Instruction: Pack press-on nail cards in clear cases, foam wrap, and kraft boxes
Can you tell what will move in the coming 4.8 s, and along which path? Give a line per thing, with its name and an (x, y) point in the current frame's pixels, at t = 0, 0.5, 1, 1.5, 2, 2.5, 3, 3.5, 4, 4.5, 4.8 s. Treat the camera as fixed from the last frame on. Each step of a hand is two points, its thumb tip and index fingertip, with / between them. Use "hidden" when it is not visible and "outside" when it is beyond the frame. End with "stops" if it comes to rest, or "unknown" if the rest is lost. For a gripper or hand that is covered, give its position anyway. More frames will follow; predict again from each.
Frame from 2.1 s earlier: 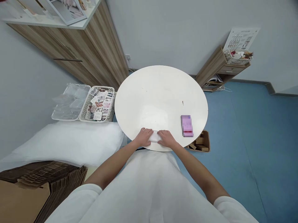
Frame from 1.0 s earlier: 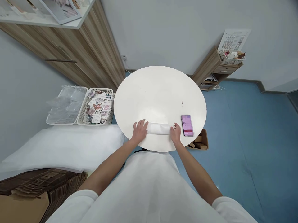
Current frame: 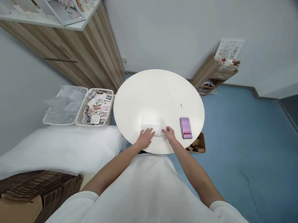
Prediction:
left hand: (150, 142)/(155, 133) (150, 140)/(155, 132) (153, 142)/(156, 132) (147, 132)/(135, 136) (155, 132)/(153, 130) (155, 137)/(156, 129) (152, 137)/(154, 129) (154, 137)/(158, 125) (151, 144)/(156, 127) (151, 130)/(150, 128) (151, 128)/(148, 128)
right hand: (163, 130)/(163, 129) (159, 129)/(156, 127) (159, 131)/(155, 127) (157, 133)/(154, 128) (156, 133)/(155, 127) (156, 134)/(155, 127) (157, 130)/(155, 127) (155, 138)/(156, 125) (155, 144)/(152, 136) (155, 132)/(156, 130) (157, 130)/(161, 127)

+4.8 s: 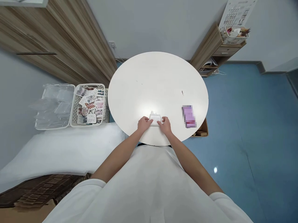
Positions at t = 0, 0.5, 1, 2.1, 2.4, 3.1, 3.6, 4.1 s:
white foam-wrapped packet: (155, 120) (155, 119) (154, 120) (149, 115) (131, 109) (122, 101) stops
left hand: (153, 120)/(149, 120) (152, 120)/(149, 121) (151, 119)/(148, 121) (146, 123)/(144, 115) (129, 120)/(126, 111) (121, 114)/(117, 104) (122, 114)/(116, 104) (123, 123)/(118, 116)
right hand: (159, 121)/(162, 118) (159, 121)/(161, 120) (159, 121)/(161, 120) (151, 124)/(152, 117) (134, 117)/(135, 110) (124, 113)/(126, 104) (124, 116)/(128, 105) (137, 125)/(139, 118)

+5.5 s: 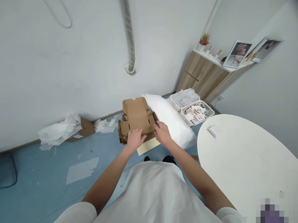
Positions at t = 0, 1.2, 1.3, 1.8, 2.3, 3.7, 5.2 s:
brown kraft mailer box: (138, 116) (137, 114) (136, 114) (137, 115) (153, 114) (238, 180) (232, 170)
left hand: (145, 136)/(143, 131) (135, 128)/(137, 131) (134, 129)/(137, 130) (135, 132)/(138, 132) (138, 130)/(132, 122) (221, 167)/(217, 167) (215, 167)/(218, 169)
right hand: (156, 132)/(153, 126) (154, 134)/(152, 131) (154, 129)/(155, 125) (155, 118)/(155, 112) (170, 115)/(172, 113) (259, 216)/(254, 204) (247, 184)/(245, 177)

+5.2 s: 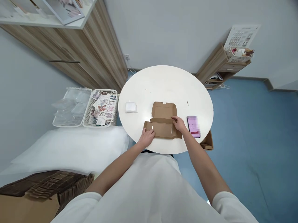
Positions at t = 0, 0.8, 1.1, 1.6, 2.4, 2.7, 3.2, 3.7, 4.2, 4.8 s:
left hand: (152, 138)/(156, 135) (153, 141)/(158, 123) (153, 142)/(154, 124) (143, 133)/(143, 127) (148, 129)/(147, 127) (147, 129)/(147, 130) (149, 133)/(147, 125) (151, 142)/(151, 122) (154, 142)/(152, 123) (152, 136)/(144, 123)
right hand: (174, 123)/(172, 118) (164, 138)/(167, 124) (162, 141)/(163, 125) (161, 141)/(162, 124) (159, 142)/(160, 125) (159, 143)/(160, 125) (159, 143)/(160, 125) (169, 135)/(176, 125) (170, 136)/(168, 130) (170, 134)/(170, 133)

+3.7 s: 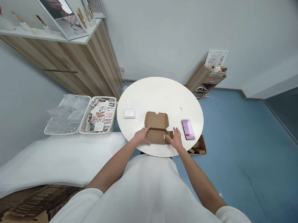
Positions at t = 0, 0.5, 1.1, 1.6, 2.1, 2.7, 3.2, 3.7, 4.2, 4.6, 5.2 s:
white foam-wrapped packet: (129, 113) (129, 113) (129, 113) (129, 113) (129, 113) (129, 113) (129, 113) (129, 113) (130, 114) (134, 113) (167, 121)
brown kraft mailer box: (156, 130) (157, 129) (157, 129) (162, 127) (162, 125) (162, 121) stops
left hand: (150, 145)/(149, 126) (153, 145)/(150, 127) (151, 139)/(143, 127) (153, 138)/(152, 136) (152, 136)/(152, 134) (154, 133)/(151, 131) (153, 132)/(151, 130) (127, 119)/(121, 115) (127, 117)/(127, 115) (131, 117)/(130, 113) (160, 124)/(160, 118)
right hand: (166, 137)/(172, 128) (168, 138)/(166, 133) (167, 136)/(167, 135) (171, 135)/(171, 133) (173, 134)/(171, 131) (172, 131)/(170, 128) (174, 128)/(175, 125) (139, 121)/(140, 116) (135, 117)/(136, 114) (139, 116)/(139, 113) (170, 125)/(170, 122)

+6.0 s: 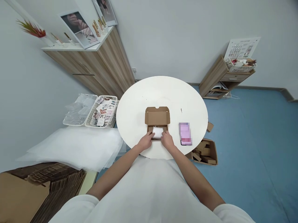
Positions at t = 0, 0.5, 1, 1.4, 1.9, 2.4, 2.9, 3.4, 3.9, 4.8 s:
brown kraft mailer box: (157, 124) (157, 124) (157, 124) (158, 122) (158, 130) (158, 130) (158, 133) (157, 133) (154, 133) (152, 134)
left hand: (151, 140)/(156, 134) (153, 136)/(154, 134) (143, 117)/(146, 120) (144, 117)/(149, 118) (145, 134)/(148, 124) (147, 128)/(150, 125) (149, 135)/(146, 131) (146, 139)/(146, 133) (144, 136)/(145, 129) (142, 134)/(145, 127)
right hand: (163, 137)/(161, 136) (164, 136)/(161, 135) (174, 117)/(170, 119) (167, 124)/(167, 115) (171, 135)/(168, 124) (173, 136)/(167, 125) (168, 136)/(169, 131) (165, 141)/(168, 135) (162, 140)/(165, 131) (163, 136)/(162, 132)

